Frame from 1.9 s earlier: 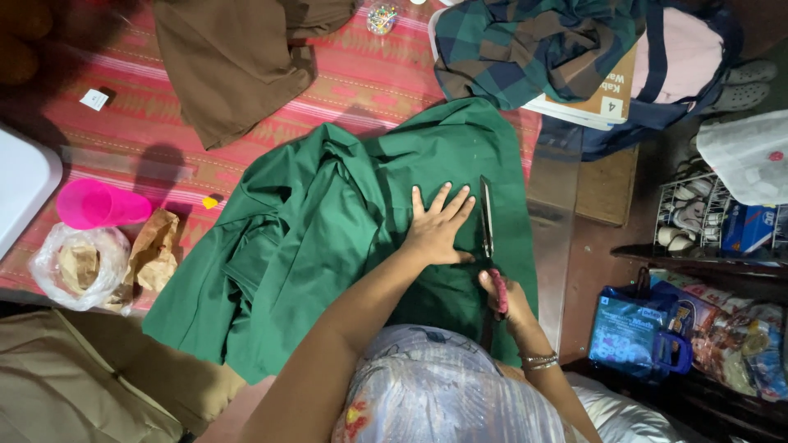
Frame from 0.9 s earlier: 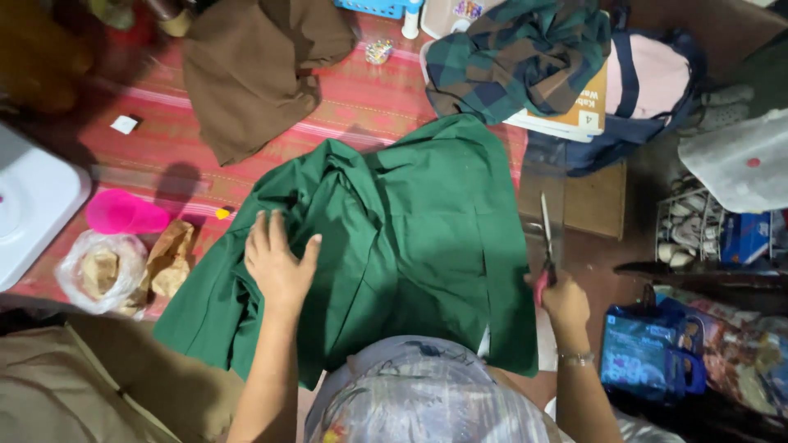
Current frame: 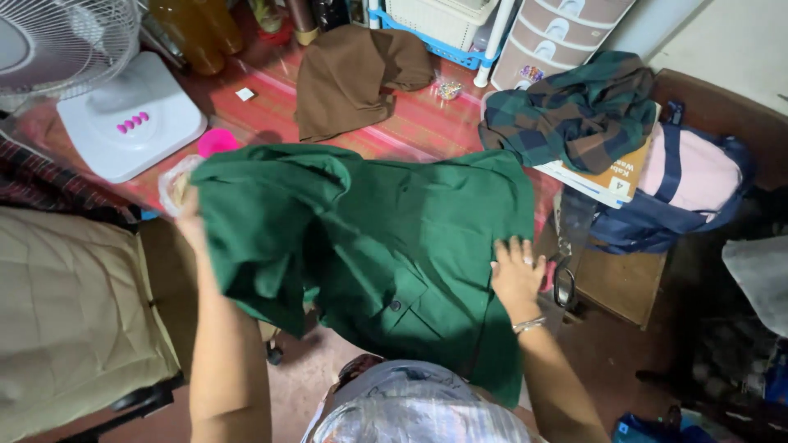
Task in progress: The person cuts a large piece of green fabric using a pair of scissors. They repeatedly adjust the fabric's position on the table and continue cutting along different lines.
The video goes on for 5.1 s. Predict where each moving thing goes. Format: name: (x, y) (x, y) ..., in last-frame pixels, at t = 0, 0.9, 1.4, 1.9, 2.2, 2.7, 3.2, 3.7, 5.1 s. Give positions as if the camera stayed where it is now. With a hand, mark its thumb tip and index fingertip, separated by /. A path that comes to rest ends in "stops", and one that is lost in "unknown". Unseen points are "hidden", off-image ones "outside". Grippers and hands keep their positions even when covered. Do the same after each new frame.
green fabric garment: (376, 246) (404, 253) (378, 252) (408, 215) (415, 231) (396, 229) (394, 227) (402, 229) (399, 233)
scissors with pink and black handles: (561, 256) (561, 256) (561, 256) (561, 256) (561, 256) (561, 256) (561, 256) (561, 256) (473, 367)
left hand: (267, 193)/(258, 170) (335, 208)/(352, 183) (268, 241)/(296, 226) (283, 209)/(294, 191) (407, 220)/(420, 205) (440, 241)/(447, 214) (472, 228)/(483, 212) (491, 230)/(500, 212) (442, 324)/(455, 293)
right hand: (495, 263)/(498, 243) (481, 288)/(493, 285) (447, 184)/(457, 176) (564, 117)/(575, 114) (549, 170)/(578, 155) (473, 301)/(479, 281) (463, 315)/(472, 290) (524, 292)/(551, 280) (456, 397)/(467, 399)

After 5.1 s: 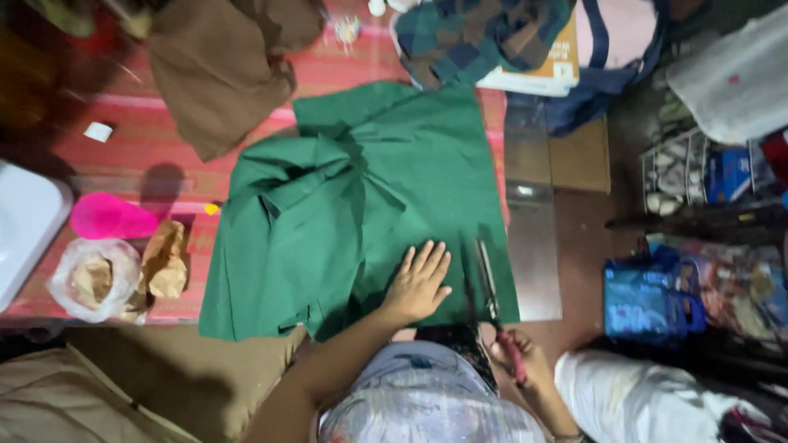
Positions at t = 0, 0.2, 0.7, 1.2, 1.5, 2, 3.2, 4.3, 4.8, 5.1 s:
scissors with pink and black handles: (495, 315) (484, 334) (479, 327) (473, 307) (472, 300) (469, 295) (469, 294) (468, 285) (466, 271) (465, 268)
right hand: (490, 346)/(499, 343) (484, 373)/(492, 378) (474, 362)/(479, 367) (463, 334)/(464, 332) (464, 329)/(464, 326) (458, 326)/(467, 343) (458, 327)/(461, 338) (464, 307)/(466, 327) (456, 288)/(465, 306) (456, 290)/(465, 308)

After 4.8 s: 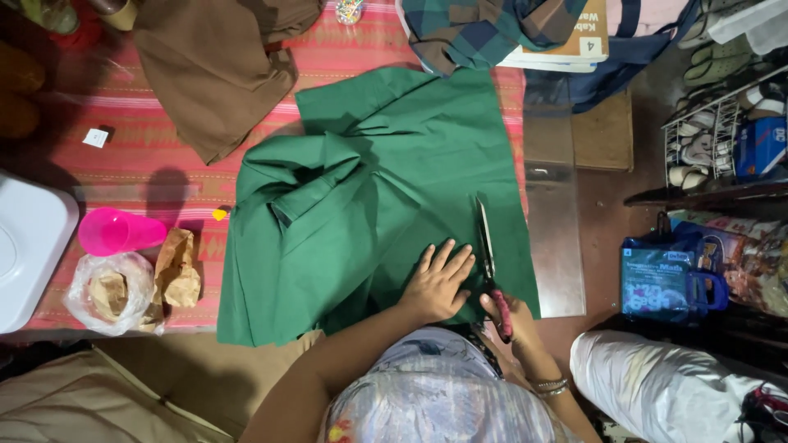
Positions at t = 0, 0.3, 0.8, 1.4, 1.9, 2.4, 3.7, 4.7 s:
scissors with pink and black handles: (490, 273) (489, 270) (490, 270) (487, 255) (487, 250) (484, 240) (484, 239) (483, 230)
right hand: (479, 289)/(489, 306) (479, 291)/(489, 309) (481, 286)/(494, 306) (478, 275)/(493, 293) (479, 269)/(492, 289) (473, 261)/(487, 281) (478, 257)/(485, 272) (471, 247)/(487, 266)

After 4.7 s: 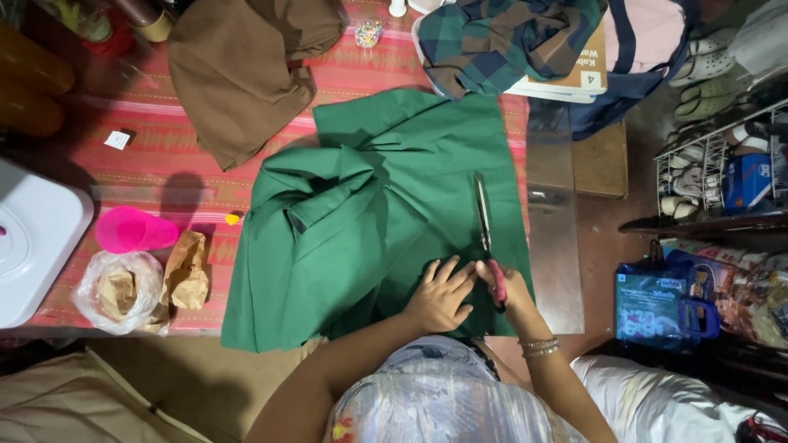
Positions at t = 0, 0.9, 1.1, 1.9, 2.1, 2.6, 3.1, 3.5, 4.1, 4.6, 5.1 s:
green fabric garment: (384, 217) (384, 221) (384, 219) (397, 227) (394, 234) (400, 247) (404, 271) (396, 272) (379, 190) (366, 190) (368, 195)
scissors with pink and black handles: (486, 244) (490, 242) (536, 267) (567, 170) (584, 185) stops
left hand: (471, 309)/(477, 276) (466, 309)/(475, 278) (432, 245)/(429, 233) (399, 267)/(412, 259) (403, 282)/(413, 278) (340, 199)/(305, 195) (367, 293)/(381, 273) (330, 278)/(338, 271) (335, 146)/(340, 126) (411, 251)/(428, 225) (396, 257)/(401, 252)
right hand: (475, 260)/(489, 279) (477, 263)/(488, 280) (518, 297)/(532, 304) (541, 199)/(543, 188) (470, 205)/(468, 182) (500, 312)/(494, 285) (440, 168)/(447, 142) (430, 151)/(433, 144) (521, 101)/(547, 70) (491, 253)/(494, 227) (488, 280)/(498, 252)

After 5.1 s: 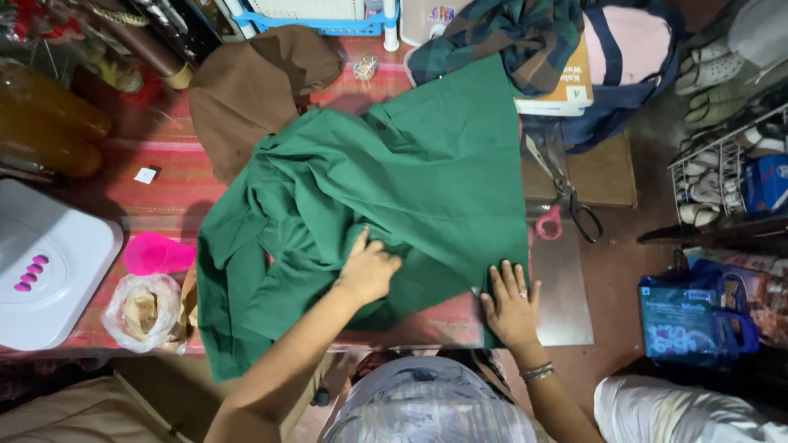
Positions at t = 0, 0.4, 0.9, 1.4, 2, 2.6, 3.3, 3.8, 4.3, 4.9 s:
green fabric garment: (361, 215) (361, 227) (364, 227) (372, 227) (375, 220) (369, 222) stops
scissors with pink and black handles: (563, 193) (563, 193) (565, 192) (579, 235) (505, 369) (497, 341) (494, 329) (491, 327) (493, 316) (493, 316)
left hand: (389, 274)/(394, 269) (444, 276)/(445, 269) (457, 276)/(462, 245) (448, 300)/(461, 293) (448, 287)/(449, 284) (468, 296)/(481, 273) stops
right hand: (482, 294)/(491, 265) (537, 259)/(554, 259) (552, 229)/(574, 216) (566, 271)/(567, 266) (510, 409)/(514, 428) (497, 375)/(494, 376) (489, 360)/(486, 377) (480, 364)/(488, 380) (487, 343)/(488, 352) (490, 342)/(490, 361)

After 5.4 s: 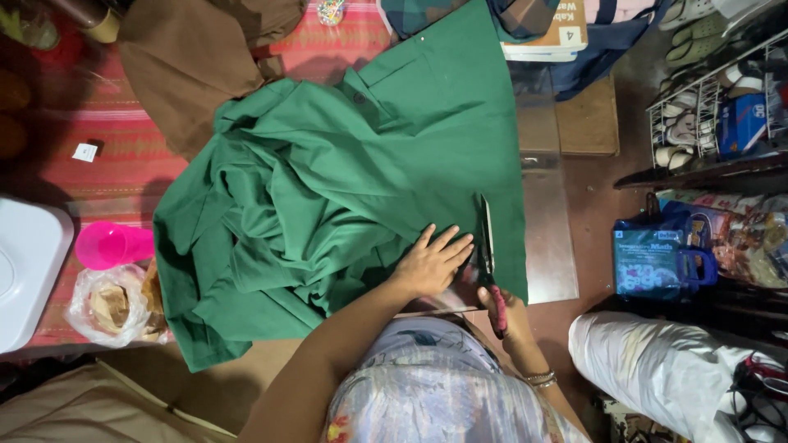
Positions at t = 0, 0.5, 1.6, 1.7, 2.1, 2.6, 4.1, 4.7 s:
scissors with pink and black handles: (490, 271) (489, 270) (488, 250) (488, 249) (487, 231) (488, 231) (487, 215) (489, 213)
left hand: (454, 269)/(477, 245) (456, 269)/(476, 246) (456, 271)/(477, 248) (456, 270)/(477, 249) (457, 271)/(479, 249) (464, 238)/(471, 217) (479, 259)/(482, 221) (475, 251)/(484, 225)
right hand: (481, 286)/(486, 298) (476, 293)/(488, 306) (478, 271)/(482, 286) (473, 271)/(481, 285) (472, 249)/(483, 266) (474, 249)/(485, 267) (472, 229)/(482, 248) (476, 228)/(486, 249)

